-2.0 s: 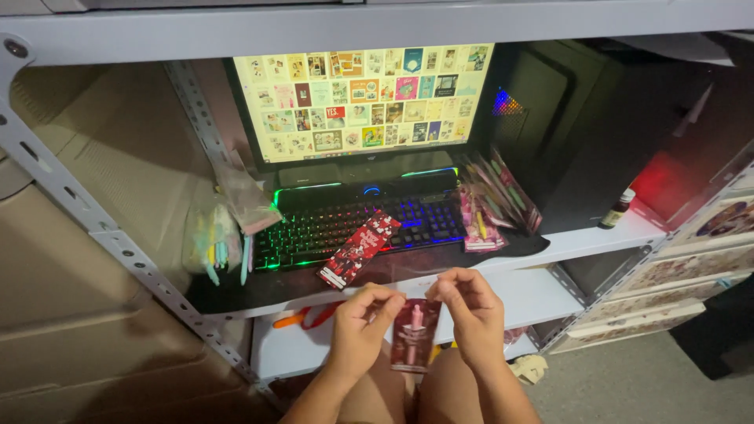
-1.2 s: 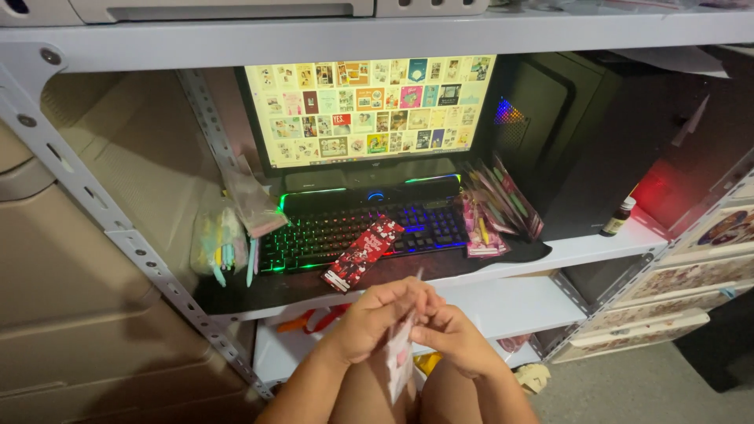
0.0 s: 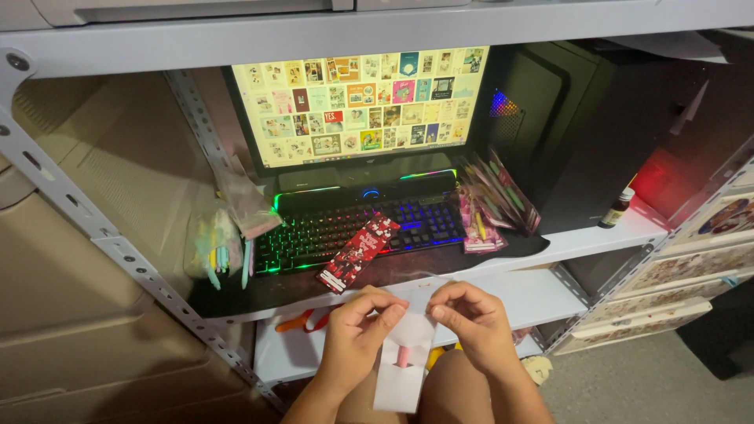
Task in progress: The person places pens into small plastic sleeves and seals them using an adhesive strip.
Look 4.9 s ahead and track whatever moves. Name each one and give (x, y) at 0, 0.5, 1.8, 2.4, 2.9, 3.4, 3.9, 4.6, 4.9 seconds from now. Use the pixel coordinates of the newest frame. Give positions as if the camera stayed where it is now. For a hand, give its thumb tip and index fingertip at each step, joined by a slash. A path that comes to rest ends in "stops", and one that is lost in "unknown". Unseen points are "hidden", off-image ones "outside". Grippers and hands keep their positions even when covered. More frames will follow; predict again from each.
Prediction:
pink pen on card in clear sleeve: (403, 353) (409, 351) (421, 355) (428, 358) (430, 353) (422, 347) (420, 349) (426, 361) (425, 367)
left hand: (400, 313)/(405, 311) (399, 315)/(398, 306) (388, 328)/(406, 327) (406, 345)/(410, 325) (413, 328)/(408, 321) (413, 324)/(409, 318) (400, 312)/(401, 301) (390, 325)/(394, 294) (391, 335)/(404, 312)
right hand: (434, 314)/(435, 306) (438, 312)/(442, 304) (455, 319)/(452, 321) (458, 317)/(453, 318) (461, 310)/(456, 314) (452, 317)/(445, 281) (456, 298)/(432, 298) (421, 336)/(414, 339) (420, 347)/(413, 348)

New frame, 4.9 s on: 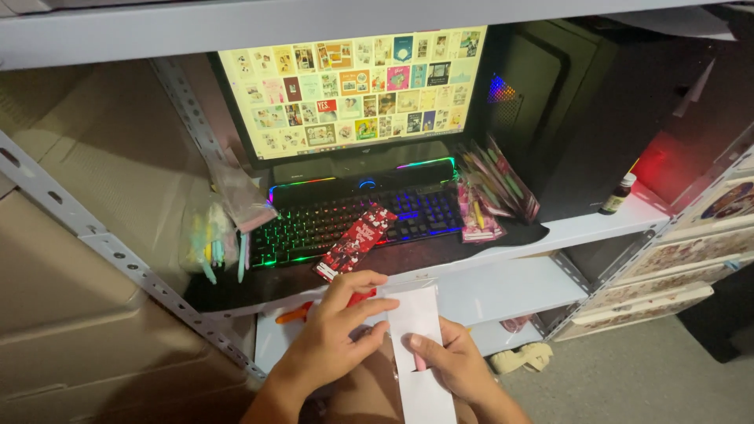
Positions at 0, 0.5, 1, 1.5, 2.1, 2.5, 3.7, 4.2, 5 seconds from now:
pink pen on card in clear sleeve: (421, 359) (419, 362) (415, 364) (416, 367) (416, 367) (416, 370) (413, 372) (412, 371) (372, 338)
left hand: (385, 329)/(396, 306) (390, 329)/(390, 321) (383, 318)/(385, 311) (384, 337)/(385, 334) (380, 342)/(379, 341) (379, 346)/(378, 345) (373, 338)/(356, 289) (398, 340)/(386, 347) (364, 292)/(370, 283)
right hand: (416, 340)/(409, 340) (412, 349)/(407, 344) (406, 352)/(400, 344) (405, 356)/(402, 358) (403, 360)/(402, 358) (404, 361)/(404, 361) (402, 359)/(399, 360) (412, 341)/(404, 354) (397, 367)/(384, 346)

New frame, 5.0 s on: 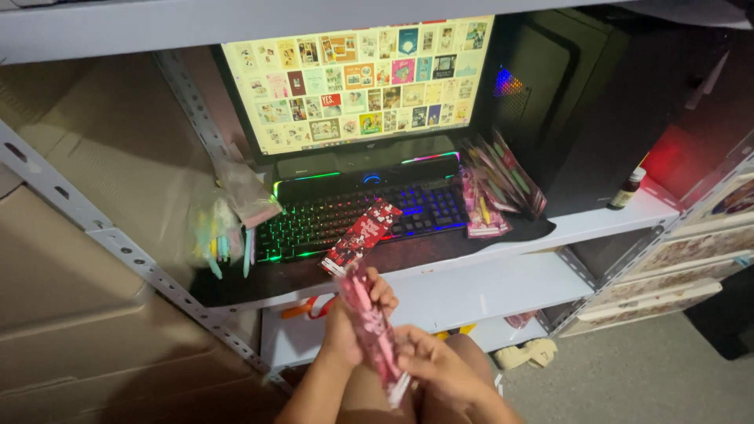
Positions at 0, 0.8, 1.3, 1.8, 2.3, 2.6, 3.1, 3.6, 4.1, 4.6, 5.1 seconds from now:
pink pen on card in clear sleeve: (373, 333) (419, 270) (521, 201) (481, 197) stops
plastic bag of pastel pens: (216, 234) (216, 234) (216, 234) (216, 234) (216, 234) (216, 234) (205, 231) (205, 224) (203, 213) (206, 225) (198, 218)
left hand: (365, 287)/(371, 278) (399, 314)/(405, 292) (394, 384)/(396, 360) (376, 349)/(376, 350) (282, 266)/(274, 254) (215, 271)/(214, 254) (212, 267)/(204, 243) (186, 215)/(188, 214) (186, 185)/(191, 183) (200, 216)/(200, 218) (220, 237)/(211, 238)
right hand: (399, 362)/(386, 341) (434, 320)/(434, 311) (525, 242)/(526, 234) (511, 223)/(509, 220) (489, 258)/(500, 253) (431, 278)/(432, 270) (388, 283)/(384, 270) stops

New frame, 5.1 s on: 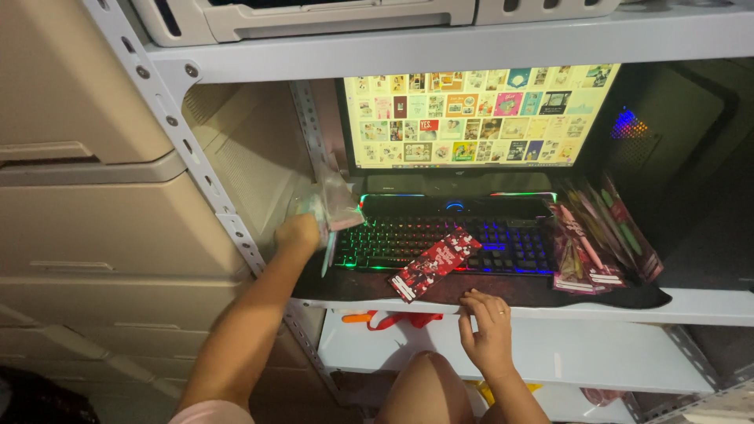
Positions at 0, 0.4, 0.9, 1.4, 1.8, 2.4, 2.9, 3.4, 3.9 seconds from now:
red Valentine's card: (435, 264) (435, 264) (435, 264) (435, 264) (435, 264) (439, 268) (470, 337) (469, 361) (475, 366)
green pen: hidden hidden hidden (302, 283) (388, 347) (511, 324) (486, 339) (533, 333) (535, 336)
plastic bag of pastel pens: (302, 214) (304, 210) (305, 212) (317, 219) stops
left hand: (314, 234)/(307, 234) (313, 233)/(308, 237) (313, 233)/(303, 241) (297, 299)/(294, 294) (383, 359)/(380, 340) (412, 298)/(406, 277) (448, 373)/(450, 321) (457, 384)/(475, 336) (465, 385)/(479, 342)
right hand: (462, 314)/(461, 300) (462, 314)/(462, 299) (463, 316)/(462, 299) (467, 313)/(467, 298) (397, 361)/(394, 329) (527, 326)/(525, 315) (504, 334)/(503, 318) (552, 335)/(555, 316) (556, 336)/(558, 317)

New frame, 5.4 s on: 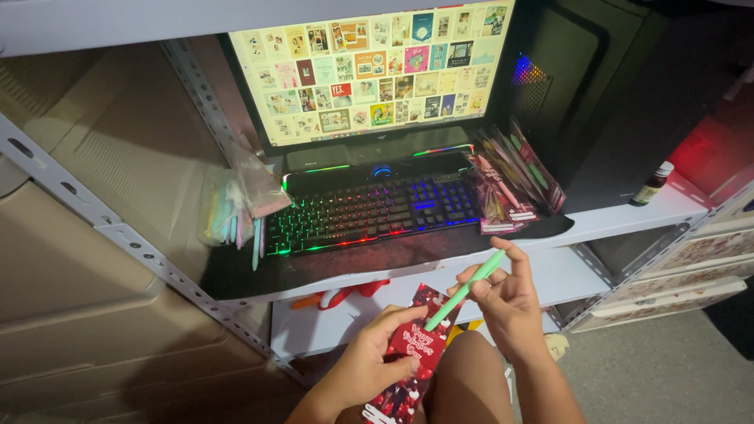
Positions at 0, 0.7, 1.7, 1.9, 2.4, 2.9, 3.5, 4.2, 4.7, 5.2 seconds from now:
red Valentine's card: (413, 355) (414, 355) (412, 351) (412, 350) (417, 342) (417, 340) (399, 318) (425, 300) (462, 288) (456, 288)
green pen: (465, 290) (454, 293) (435, 313) (431, 320) (419, 334) (418, 336) (401, 316) (427, 297) (462, 285) (457, 285)
left hand: (411, 366)/(429, 312) (404, 365)/(431, 308) (403, 361)/(431, 300) (403, 367)/(427, 296) (410, 364)/(422, 286) (410, 362)/(420, 285) (396, 340)/(389, 272) (286, 225)/(291, 200) (268, 206)/(270, 203) (267, 203)/(263, 202)
right hand: (478, 286)/(494, 241) (458, 292)/(471, 249) (453, 292)/(450, 264) (449, 296)/(444, 270) (443, 300)/(435, 279) (435, 304)/(428, 281) (419, 317)/(419, 283) (429, 305)/(426, 290) (468, 295)/(467, 284) (464, 295)/(462, 284)

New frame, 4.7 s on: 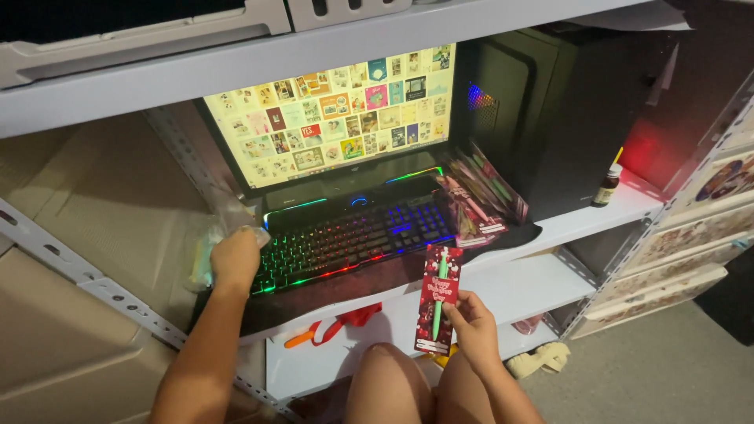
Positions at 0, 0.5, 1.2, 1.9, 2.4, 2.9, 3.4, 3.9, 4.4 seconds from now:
red Valentine's card: (438, 300) (433, 302) (433, 305) (430, 307) (423, 309) (437, 305) (439, 300) (434, 289) (416, 312)
green pen: (439, 298) (434, 298) (434, 302) (432, 304) (426, 305) (440, 300) (443, 297) (438, 286) (420, 308)
clear plastic sleeve: hidden hidden hidden hidden (283, 287) (360, 299) (362, 300) (374, 307) (381, 317)
left hand: (250, 244)/(252, 242) (249, 242)/(246, 241) (240, 245)/(241, 234) (229, 259)/(234, 249) (281, 281)/(282, 271) (349, 254)/(351, 249) (356, 250)/(357, 250) (369, 273)/(379, 266) (372, 287)/(377, 281)
right hand: (446, 307)/(443, 296) (442, 307)/(440, 297) (442, 312)/(440, 301) (441, 314)/(438, 305) (436, 314)/(431, 306) (452, 309)/(447, 300) (453, 307)/(450, 297) (447, 298)/(444, 285) (428, 321)/(425, 307)

